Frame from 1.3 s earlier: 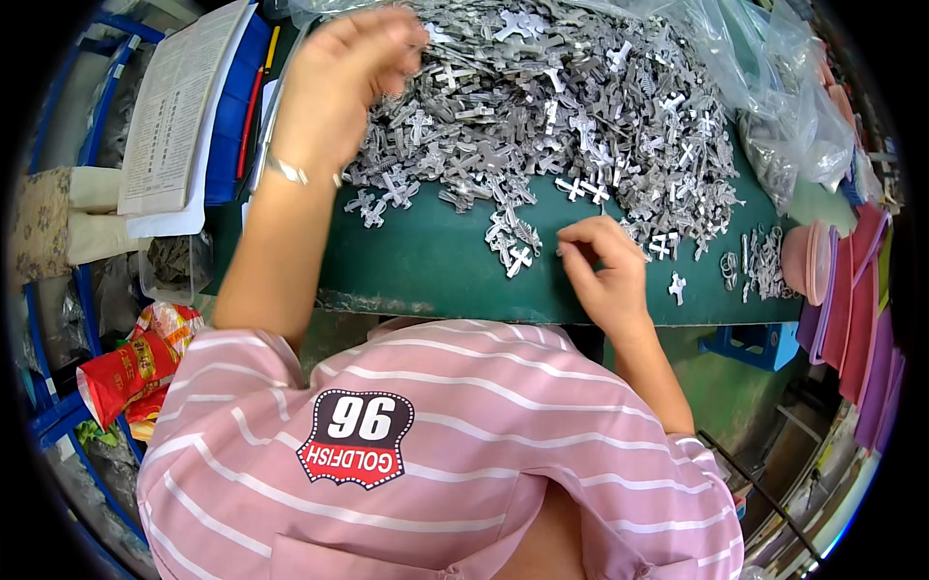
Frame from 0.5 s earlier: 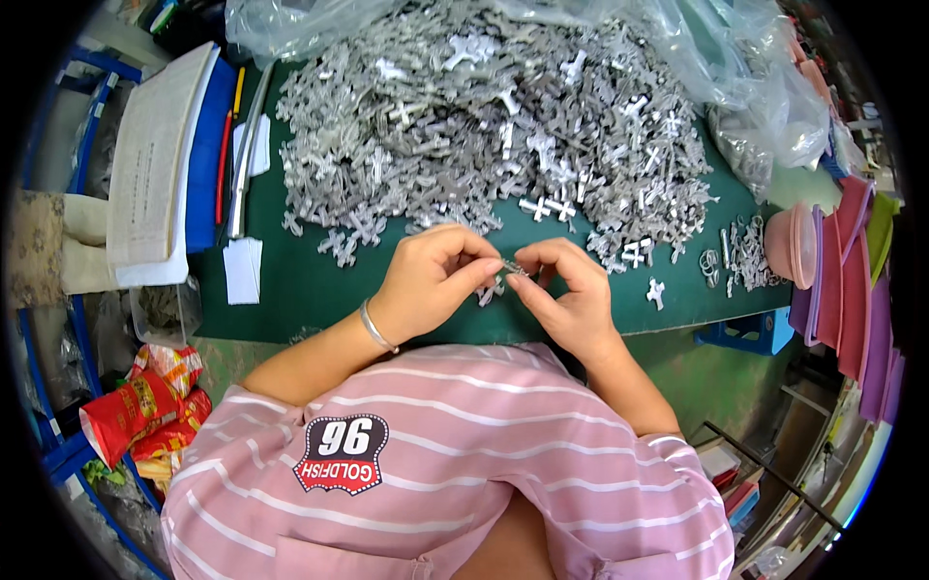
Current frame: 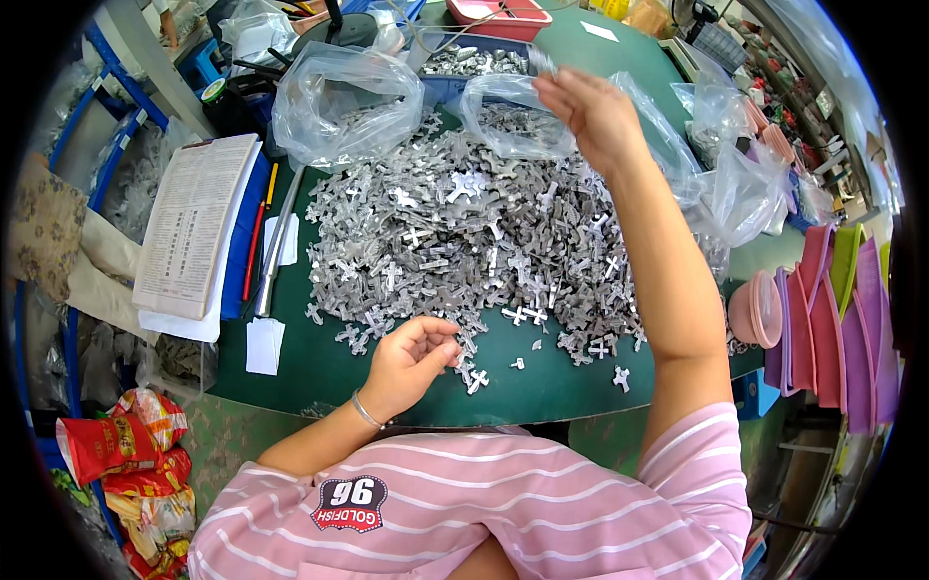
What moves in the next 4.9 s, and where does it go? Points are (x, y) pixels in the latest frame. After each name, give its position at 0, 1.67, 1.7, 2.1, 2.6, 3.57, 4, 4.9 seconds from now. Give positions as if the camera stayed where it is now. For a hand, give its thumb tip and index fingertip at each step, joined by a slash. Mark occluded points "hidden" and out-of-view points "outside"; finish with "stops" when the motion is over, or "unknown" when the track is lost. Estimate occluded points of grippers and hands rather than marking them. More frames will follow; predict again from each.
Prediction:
bunch of silver metal crosses: hidden (471, 349) (471, 348) (418, 340) (422, 355) (464, 364) (423, 364) hidden
bunch of grey metal crosses: hidden (497, 344) (502, 348) (498, 350) (493, 352) (514, 368) (524, 372) (528, 353)
left hand: (453, 345)/(454, 329) (448, 354)/(457, 342) (447, 353)/(456, 341) (399, 311)/(417, 321) (413, 327)/(431, 332) (455, 355)/(462, 356) (422, 333)/(428, 349) (453, 342)/(455, 336)
right hand: (562, 75)/(551, 70) (513, 354)/(511, 346) (513, 357)/(512, 347) (517, 330)/(509, 319) (505, 342)/(498, 345) (529, 348)/(515, 354) (540, 339)/(522, 350) (541, 345)/(521, 359)

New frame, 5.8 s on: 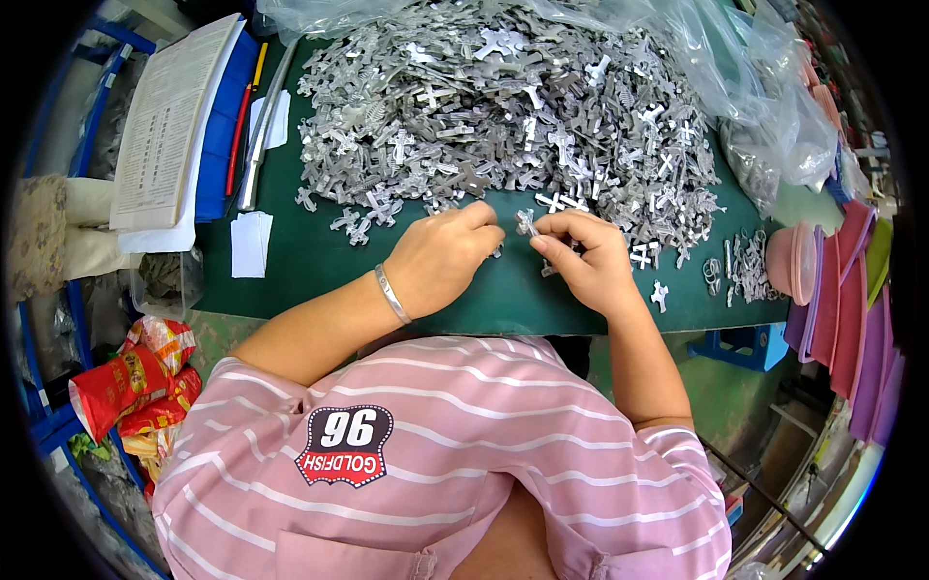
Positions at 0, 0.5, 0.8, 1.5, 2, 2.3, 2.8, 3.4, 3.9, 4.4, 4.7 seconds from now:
bunch of silver metal crosses: hidden (479, 260) (418, 248) (416, 241) (413, 241) (409, 248) (416, 230) (428, 233) (439, 237) (390, 241) (398, 242)
bunch of grey metal crosses: (528, 225) (549, 215) (541, 218) (526, 226) (513, 232) (528, 239) hidden hidden (526, 230) hidden hidden
left hand: (478, 248)/(493, 236) (477, 265)/(482, 253) (415, 229)/(430, 218) (406, 212)/(438, 203) (401, 201)/(442, 198) (407, 214)/(429, 205) (427, 237)/(423, 219) (431, 240)/(431, 218) (419, 219)/(428, 228) (377, 208)/(391, 220) (381, 210)/(405, 217)
right hand: (536, 240)/(537, 230) (508, 211)/(513, 204) (472, 192)/(460, 172) (470, 210)/(453, 189) (525, 208)/(493, 198) (540, 218)/(512, 202) (469, 231)/(475, 219) (476, 223)/(485, 221) (536, 211)/(522, 222) (460, 185)/(461, 169) (466, 179)/(467, 172)

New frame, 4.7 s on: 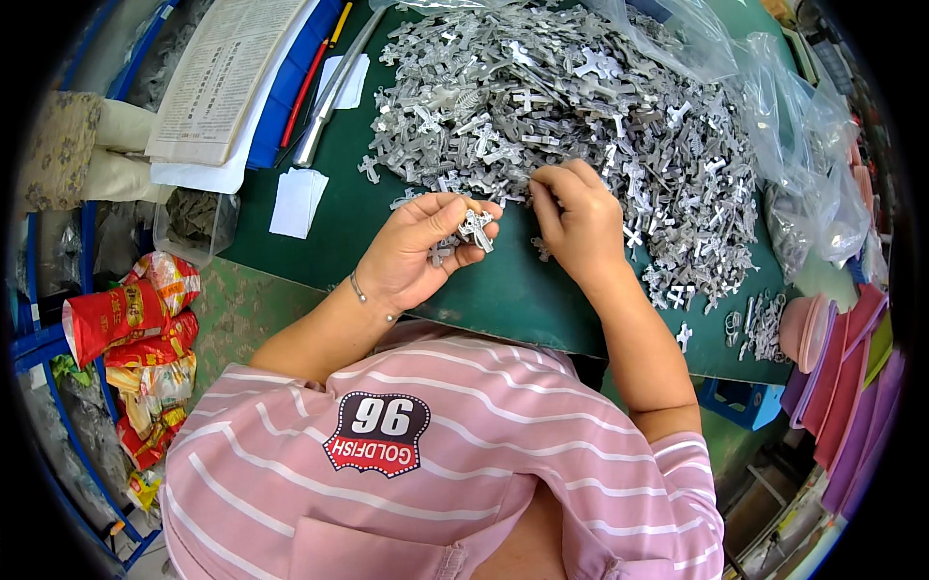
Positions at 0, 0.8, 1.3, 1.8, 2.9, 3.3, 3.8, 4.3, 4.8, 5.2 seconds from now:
bunch of silver metal crosses: (464, 235) (479, 242) (489, 246) (495, 247) hidden hidden hidden hidden hidden hidden
bunch of grey metal crosses: hidden (574, 248) (575, 258) hidden (648, 111) (591, 171) (654, 211) hidden hidden hidden
left hand: (455, 199)/(476, 211) (468, 206)/(490, 219) (479, 212)/(501, 224) (486, 216)/(504, 227) (482, 218)/(496, 215) (437, 182)/(450, 180) (492, 188)/(499, 178) (430, 197)/(426, 160) (450, 235)/(458, 217) (460, 240)/(467, 212)
right hand: (537, 187)/(540, 181) (571, 242)/(544, 212) (574, 243)/(570, 234) (540, 230)/(529, 202) (631, 56)/(614, 76) (597, 117)/(573, 138) (678, 183)/(659, 171) (784, 129)/(784, 113) (561, 261)/(570, 251) (548, 216)/(562, 205)

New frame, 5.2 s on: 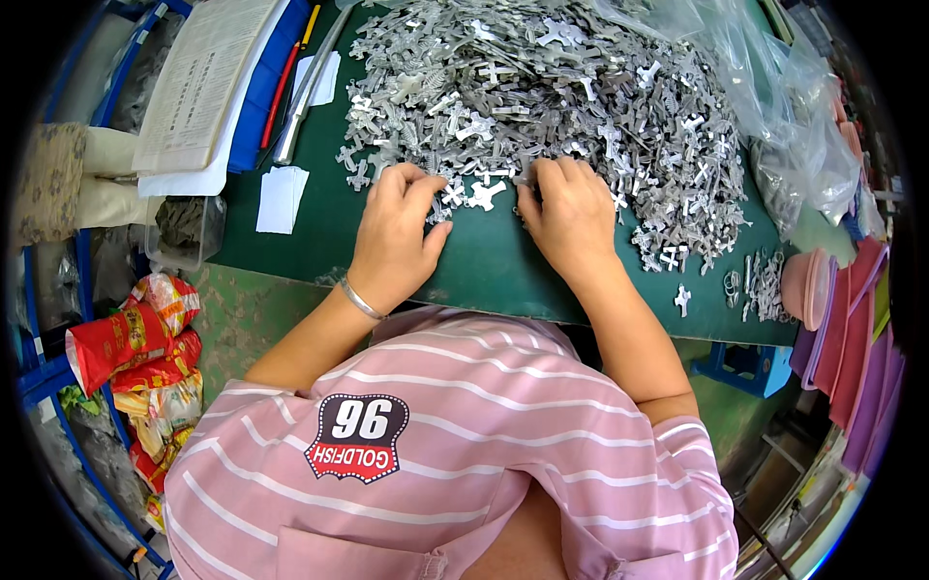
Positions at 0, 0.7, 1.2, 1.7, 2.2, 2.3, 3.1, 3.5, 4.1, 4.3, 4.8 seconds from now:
wide shiny metal cross: (537, 217) (559, 224) (462, 261) hidden hidden hidden hidden hidden hidden hidden hidden
bunch of wide shiny metal crosses: hidden hidden hidden (469, 274) (465, 266) (482, 265) (512, 259) (521, 249) (508, 251) (521, 248) (517, 260)
wide shiny metal cross: (485, 194) (485, 194) (485, 194) (490, 192) (535, 217) (537, 228) hidden hidden hidden hidden hidden
wide shiny metal cross: hidden hidden hidden hidden hidden hidden hidden hidden (646, 125) (624, 167) hidden
left hand: (441, 220)/(445, 190) (493, 214)/(532, 239) (467, 224)/(491, 220) (472, 234)/(501, 243) (473, 225)/(501, 239) (490, 221)/(519, 239) (532, 227)/(546, 239) (533, 206)/(557, 230) (526, 216)/(541, 230) (535, 204)/(563, 227) (538, 222)/(552, 236)
right hand: (527, 187)/(540, 175) (573, 240)/(556, 213) (559, 220)/(555, 210) (515, 220)/(503, 209) (549, 206)/(534, 206) (542, 220)/(534, 216) (609, 150)/(620, 148) (634, 159)/(617, 169) (668, 118)/(654, 115) (648, 154)/(633, 152) (668, 126)/(682, 116)

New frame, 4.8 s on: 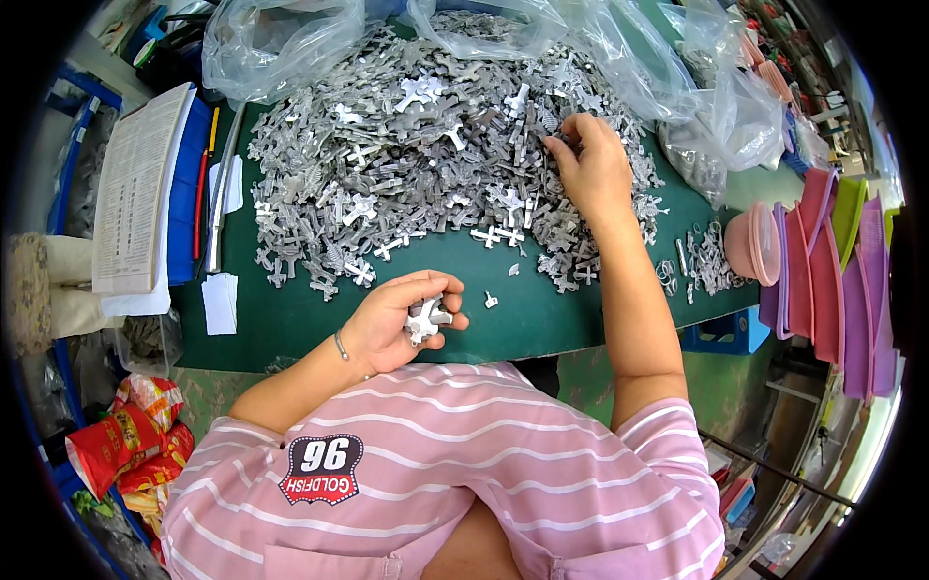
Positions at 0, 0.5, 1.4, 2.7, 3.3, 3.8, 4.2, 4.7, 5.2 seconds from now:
handful of small silver crosses: hidden hidden hidden (422, 321) (425, 315) (428, 315) (394, 311) (354, 306) (360, 304)
handful of small grey crosses: hidden hidden hidden (427, 297) (436, 287) (439, 282) (414, 286) (383, 290) (420, 283)
left hand: (439, 279)/(455, 288) (439, 279)/(455, 288) (428, 248)/(456, 262) (422, 293)/(416, 268) (417, 322)/(419, 301) (416, 320)/(423, 300) (295, 281)/(295, 283) (361, 313)/(349, 291) (361, 308)/(356, 297)
right hand: (555, 143)/(567, 128) (557, 152)/(560, 142) (459, 289)/(445, 265) (497, 285)/(496, 275) (463, 297)/(464, 289) (463, 286)/(465, 280) (447, 252)/(441, 250) (400, 283)/(401, 288) (431, 267)/(414, 264)

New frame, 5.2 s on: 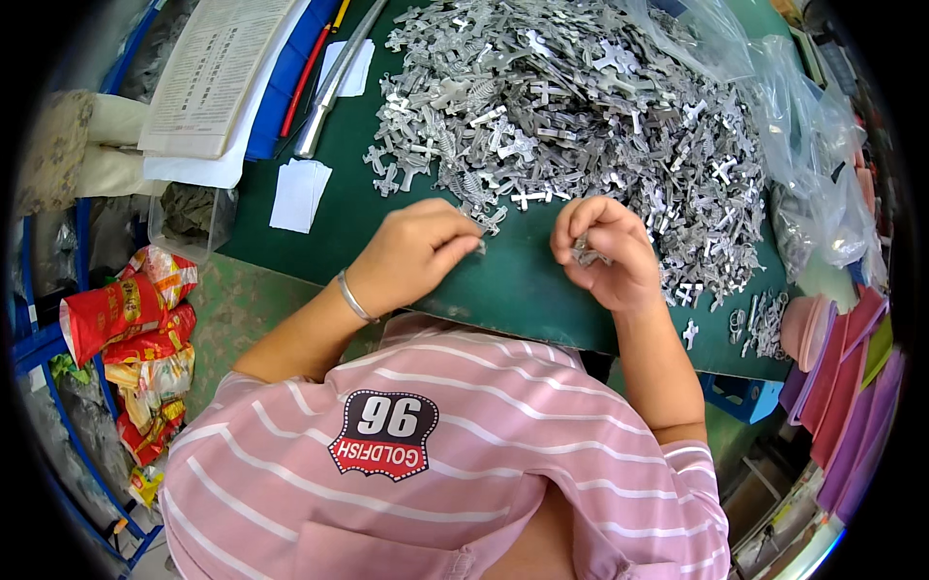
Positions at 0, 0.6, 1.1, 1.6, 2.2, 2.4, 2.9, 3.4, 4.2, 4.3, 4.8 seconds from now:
handful of small silver crosses: (479, 245) (454, 246) (346, 188) (403, 183) (466, 181) (485, 182) (484, 216) (506, 218) (535, 222) (538, 224) (436, 225)
handful of small grey crosses: (588, 252) (552, 235) hidden hidden hidden (563, 214) (595, 236) (587, 235) (575, 232) (575, 235) (612, 274)
left hand: (474, 249)/(472, 235) (439, 223)/(461, 219) (353, 146)/(375, 144) (461, 162)/(449, 153) (469, 183)/(469, 162) (477, 198)/(479, 177) (460, 208)/(469, 204) (496, 130)/(484, 124) (514, 214)/(522, 215) (517, 216)/(522, 217) (450, 180)/(460, 197)
right hand: (582, 237)/(565, 226) (556, 206)/(545, 222) (500, 171)/(512, 153) (522, 167)/(527, 159) (575, 203)/(574, 207) (583, 210)/(578, 214) (608, 216)/(597, 195) (526, 190)/(542, 174) (594, 215)/(585, 242) (595, 213)/(585, 240) (595, 232)/(593, 230)

